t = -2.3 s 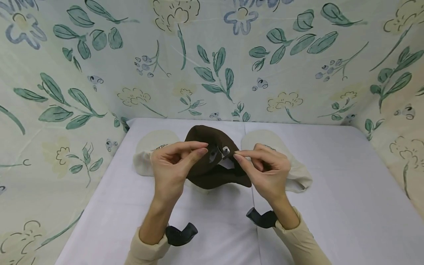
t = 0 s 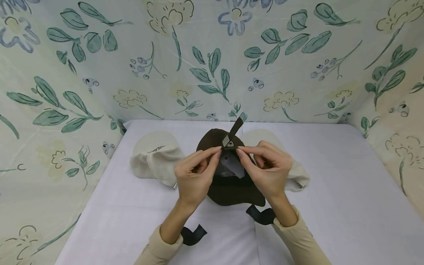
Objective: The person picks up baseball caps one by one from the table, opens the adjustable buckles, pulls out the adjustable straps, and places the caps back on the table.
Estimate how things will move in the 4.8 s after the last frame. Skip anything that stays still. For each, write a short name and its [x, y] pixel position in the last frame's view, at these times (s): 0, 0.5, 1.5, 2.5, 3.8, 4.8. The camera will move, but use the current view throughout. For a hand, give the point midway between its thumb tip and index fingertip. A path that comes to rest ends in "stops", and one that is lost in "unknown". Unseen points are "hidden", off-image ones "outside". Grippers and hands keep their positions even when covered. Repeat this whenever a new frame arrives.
left hand: [224, 151] [220, 150] [223, 153] [227, 154] [229, 157] [232, 161]
right hand: [244, 151] [237, 152] [238, 153] [243, 152] [248, 151] [254, 150]

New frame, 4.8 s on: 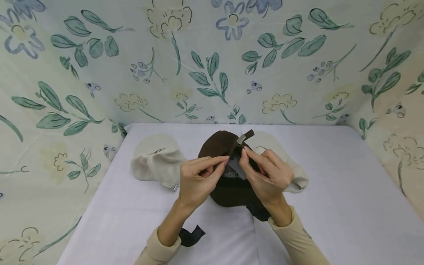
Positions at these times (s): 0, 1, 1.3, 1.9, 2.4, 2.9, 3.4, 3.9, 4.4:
dark brown baseball cap: [232, 169] [245, 167] [244, 167] [241, 168] [233, 169] [230, 171] [229, 172] [230, 174] [227, 172]
left hand: [230, 162] [228, 165] [228, 167] [221, 157] [212, 148] stops
right hand: [251, 150] [277, 139] [274, 138] [262, 145] [258, 151] [253, 162] [252, 167] [252, 177] [258, 190]

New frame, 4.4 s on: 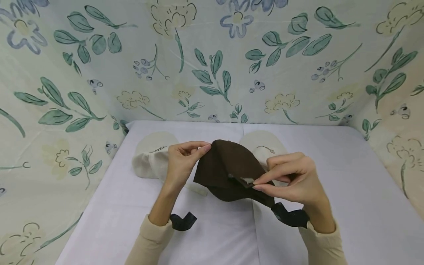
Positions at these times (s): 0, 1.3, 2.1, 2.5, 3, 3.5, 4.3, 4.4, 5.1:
dark brown baseball cap: [231, 171] [238, 177] [223, 180] [222, 178] [221, 179] [217, 176] [215, 139] [214, 138] [212, 155]
left hand: [213, 147] [224, 165] [225, 162] [223, 161] [219, 159] [214, 155] [213, 119] [213, 119] [207, 153]
right hand: [262, 190] [245, 156] [234, 163] [232, 163] [231, 165] [228, 161] [227, 122] [226, 122] [220, 155]

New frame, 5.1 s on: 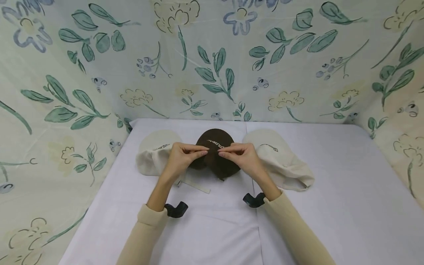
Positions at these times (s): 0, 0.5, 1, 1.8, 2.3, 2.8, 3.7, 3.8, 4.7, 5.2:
dark brown baseball cap: [215, 153] [216, 157] [217, 159] [225, 159] stops
off-white baseball cap: [277, 160] [277, 160] [277, 160] [277, 160] [277, 160] [277, 160] [280, 161] [280, 161] [281, 165] [281, 173]
left hand: [210, 151] [209, 160] [211, 163] [242, 164] [270, 163] [280, 164] [282, 165] [282, 166] [281, 162] [279, 156]
right hand: [223, 154] [222, 162] [225, 164] [260, 163] [294, 170] [302, 175] [298, 173] [297, 173] [298, 172] [299, 167]

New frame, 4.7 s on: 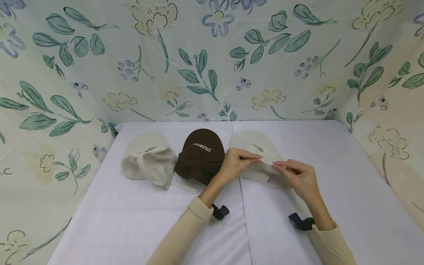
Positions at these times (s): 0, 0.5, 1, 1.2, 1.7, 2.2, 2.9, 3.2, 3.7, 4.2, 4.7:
off-white baseball cap: [261, 161] [260, 169] [260, 170] [254, 166] [241, 157] [231, 153] [233, 150] [231, 150] [231, 150] [229, 149] [225, 150]
left hand: [264, 159] [261, 153] [256, 146] [252, 141] [238, 130] [220, 142] [246, 179] [251, 178] [250, 179] [244, 176] [235, 169]
right hand: [280, 168] [281, 163] [278, 154] [275, 147] [260, 134] [248, 130] [249, 127] [248, 127] [247, 127] [247, 128] [244, 129]

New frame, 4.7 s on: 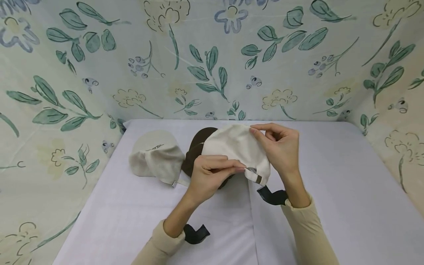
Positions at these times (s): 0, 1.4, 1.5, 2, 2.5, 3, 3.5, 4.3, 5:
off-white baseball cap: [236, 150] [226, 133] [225, 133] [224, 133] [223, 134] [221, 132] stops
left hand: [246, 170] [217, 135] [217, 135] [216, 135] [215, 136] [210, 133] [209, 133] [207, 133] [216, 144]
right hand: [255, 129] [239, 151] [239, 150] [240, 147] [243, 146] [240, 146] [241, 147] [245, 142] [245, 143]

